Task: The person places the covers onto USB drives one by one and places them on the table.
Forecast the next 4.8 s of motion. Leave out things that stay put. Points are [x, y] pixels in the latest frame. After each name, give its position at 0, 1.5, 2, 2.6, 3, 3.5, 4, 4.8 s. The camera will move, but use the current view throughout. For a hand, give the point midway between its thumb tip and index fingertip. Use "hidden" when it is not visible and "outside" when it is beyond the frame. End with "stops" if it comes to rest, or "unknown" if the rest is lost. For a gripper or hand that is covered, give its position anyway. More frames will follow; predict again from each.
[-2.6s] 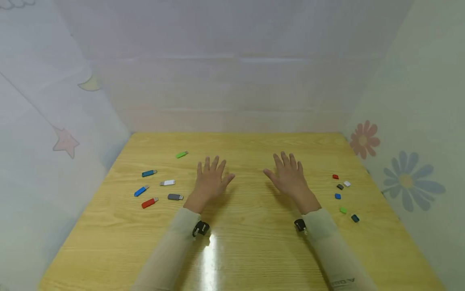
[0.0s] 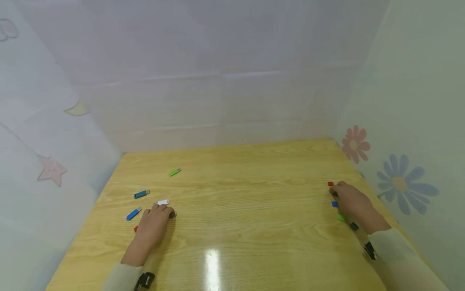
gray USB drive: [172, 214] [175, 210] [182, 207] [192, 203] [198, 202] [204, 201] [212, 199] [223, 200]
gray USB cap: [335, 194] [330, 189] [321, 190] [311, 190] [305, 189] [297, 188] [287, 189] [273, 191]
left hand: [175, 217] [179, 214] [187, 212] [197, 209] [202, 206] [208, 206] [216, 204] [228, 204]
right hand: [340, 200] [332, 193] [324, 194] [314, 193] [308, 192] [300, 191] [291, 191] [276, 194]

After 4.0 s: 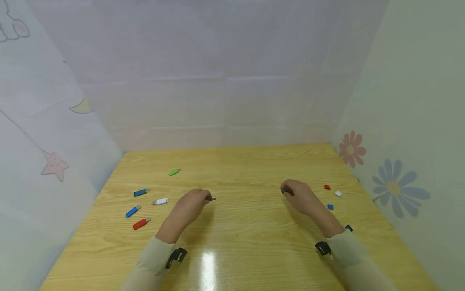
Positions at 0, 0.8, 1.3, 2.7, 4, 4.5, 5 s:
gray USB drive: [210, 198] [221, 199] [227, 200] [239, 204] [241, 202] stops
gray USB cap: [284, 190] [270, 192] [263, 195] [252, 202] [249, 201] stops
left hand: [214, 203] [226, 203] [232, 204] [245, 207] [249, 205] stops
right hand: [288, 193] [273, 195] [266, 198] [255, 204] stops

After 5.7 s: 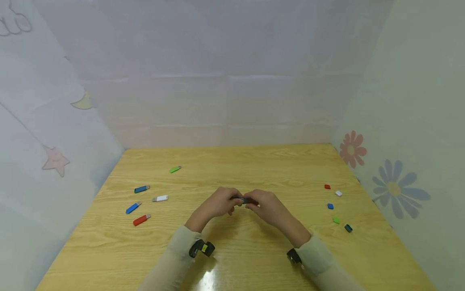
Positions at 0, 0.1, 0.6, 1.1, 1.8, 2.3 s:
left hand: [248, 203] [248, 204] [245, 206] [242, 209] stops

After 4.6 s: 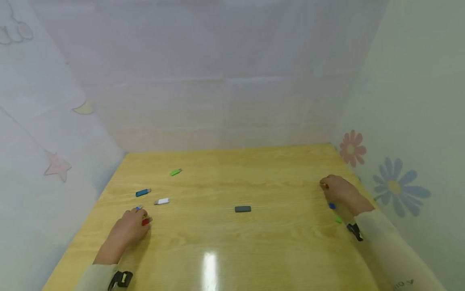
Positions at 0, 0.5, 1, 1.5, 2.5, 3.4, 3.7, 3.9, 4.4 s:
red USB drive: [145, 221] [145, 222] [144, 221] [147, 218] [176, 207] [191, 202] [199, 201] [204, 201] [216, 197]
red USB cap: [326, 187] [326, 186] [326, 185] [326, 184] [306, 184] [291, 187] [284, 185] [280, 185] [271, 188]
left hand: [151, 223] [149, 225] [147, 227] [152, 223] [180, 213] [196, 207] [203, 206] [208, 206] [220, 203]
right hand: [329, 188] [329, 189] [332, 188] [330, 187] [309, 187] [295, 188] [288, 187] [285, 187] [276, 190]

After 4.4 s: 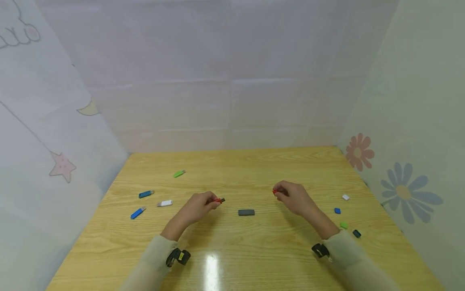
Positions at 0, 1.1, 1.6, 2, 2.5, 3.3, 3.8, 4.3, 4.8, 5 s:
red USB drive: [219, 200] [232, 198] [237, 198] [239, 198] [241, 197] [243, 197] [244, 195] [244, 194] [246, 197] [247, 196]
red USB cap: [275, 192] [258, 193] [253, 194] [250, 195] [249, 196] [249, 197] [248, 195] [248, 195] [252, 197] [253, 196]
left hand: [223, 206] [238, 203] [242, 203] [244, 202] [246, 202] [249, 202] stops
right hand: [280, 194] [261, 196] [256, 197] [253, 197] [253, 197] [253, 198] [252, 196] [252, 196] [253, 201] [253, 201]

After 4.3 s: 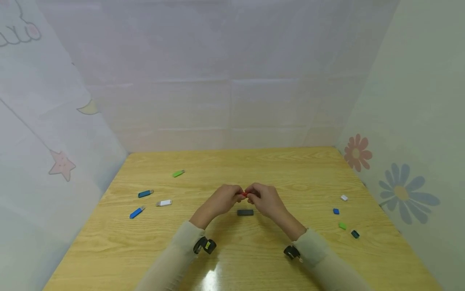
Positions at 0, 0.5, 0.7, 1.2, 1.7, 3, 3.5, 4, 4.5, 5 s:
left hand: [250, 198] [251, 202] [251, 200] [248, 196] [245, 200] [246, 200] [239, 196] [226, 197] [214, 197] [202, 199]
right hand: [251, 195] [252, 201] [252, 200] [251, 197] [251, 200] [253, 201] [257, 195] [269, 191] [280, 190] [292, 191]

